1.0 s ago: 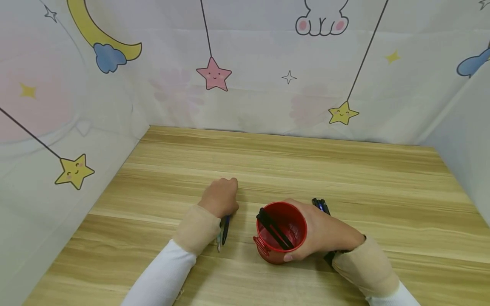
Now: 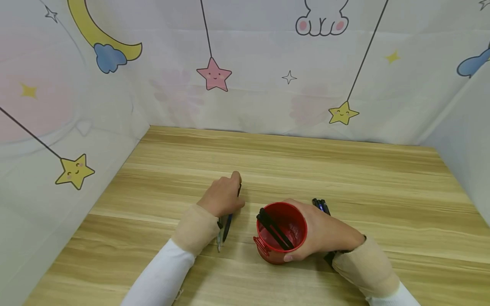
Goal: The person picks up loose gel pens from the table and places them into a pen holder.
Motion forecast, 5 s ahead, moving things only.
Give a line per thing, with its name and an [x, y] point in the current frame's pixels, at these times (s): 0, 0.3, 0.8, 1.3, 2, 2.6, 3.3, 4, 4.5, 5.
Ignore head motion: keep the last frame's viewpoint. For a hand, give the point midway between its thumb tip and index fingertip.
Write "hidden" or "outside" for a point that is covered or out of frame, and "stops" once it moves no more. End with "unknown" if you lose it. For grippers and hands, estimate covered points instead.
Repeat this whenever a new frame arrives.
blue and black gel pen: [230, 216] [232, 213] [233, 211] [235, 203] [236, 198] [237, 195] [240, 190] [245, 185] [246, 182] [246, 179]
left hand: [235, 193] [237, 189] [237, 184] [236, 180] [236, 174] [236, 172] [237, 168] [240, 164] [241, 162] [240, 159]

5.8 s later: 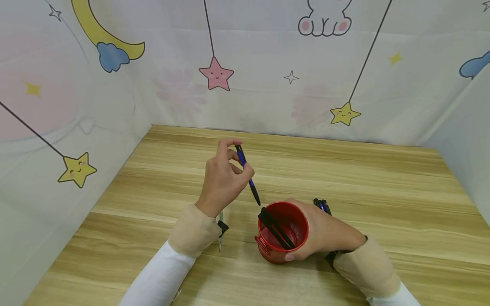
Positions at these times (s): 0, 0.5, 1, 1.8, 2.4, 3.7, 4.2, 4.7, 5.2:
blue and black gel pen: [249, 175] [249, 173] [249, 171] [252, 173] [257, 180] [277, 224] stops
left hand: [241, 155] [240, 152] [239, 150] [242, 151] [247, 158] [260, 181] stops

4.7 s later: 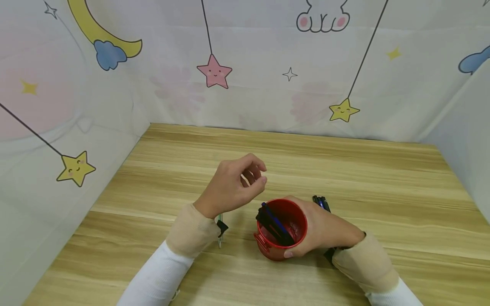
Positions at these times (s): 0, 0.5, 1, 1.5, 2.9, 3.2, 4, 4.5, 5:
left hand: [260, 176] [260, 176] [257, 176] [255, 176] [244, 179] [241, 180] [236, 185] [230, 189] [226, 190]

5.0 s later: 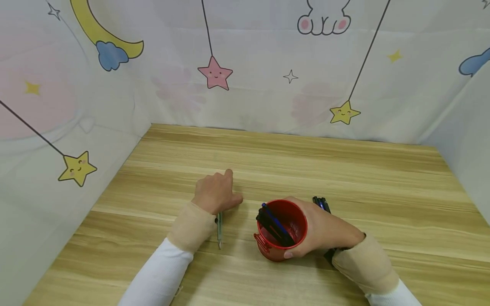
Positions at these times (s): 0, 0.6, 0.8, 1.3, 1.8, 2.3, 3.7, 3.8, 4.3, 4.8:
green gel pen: [221, 217] [221, 217] [221, 217] [218, 218] [221, 214] [224, 212] [226, 208] [227, 208] [228, 204] [229, 202]
left hand: [227, 191] [223, 194] [220, 195] [219, 197] [225, 194] [229, 189] [231, 182] [231, 181] [232, 178] [232, 176]

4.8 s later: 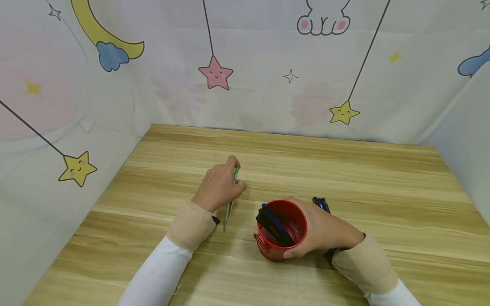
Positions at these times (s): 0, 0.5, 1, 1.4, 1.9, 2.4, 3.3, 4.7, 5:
green gel pen: [231, 201] [233, 197] [235, 195] [237, 192] [239, 189] [241, 185] [243, 180] [247, 174] [247, 173]
left hand: [234, 175] [234, 172] [236, 170] [236, 169] [237, 166] [238, 163] [238, 158] [238, 153] [238, 152]

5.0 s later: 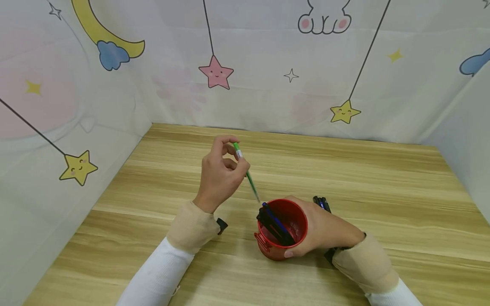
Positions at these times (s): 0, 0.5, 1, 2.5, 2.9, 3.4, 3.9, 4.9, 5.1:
green gel pen: [247, 173] [248, 171] [248, 171] [256, 178] [260, 184] [294, 222] stops
left hand: [238, 152] [237, 149] [236, 148] [244, 156] [248, 163] [251, 170] [259, 175] [277, 199] [279, 205]

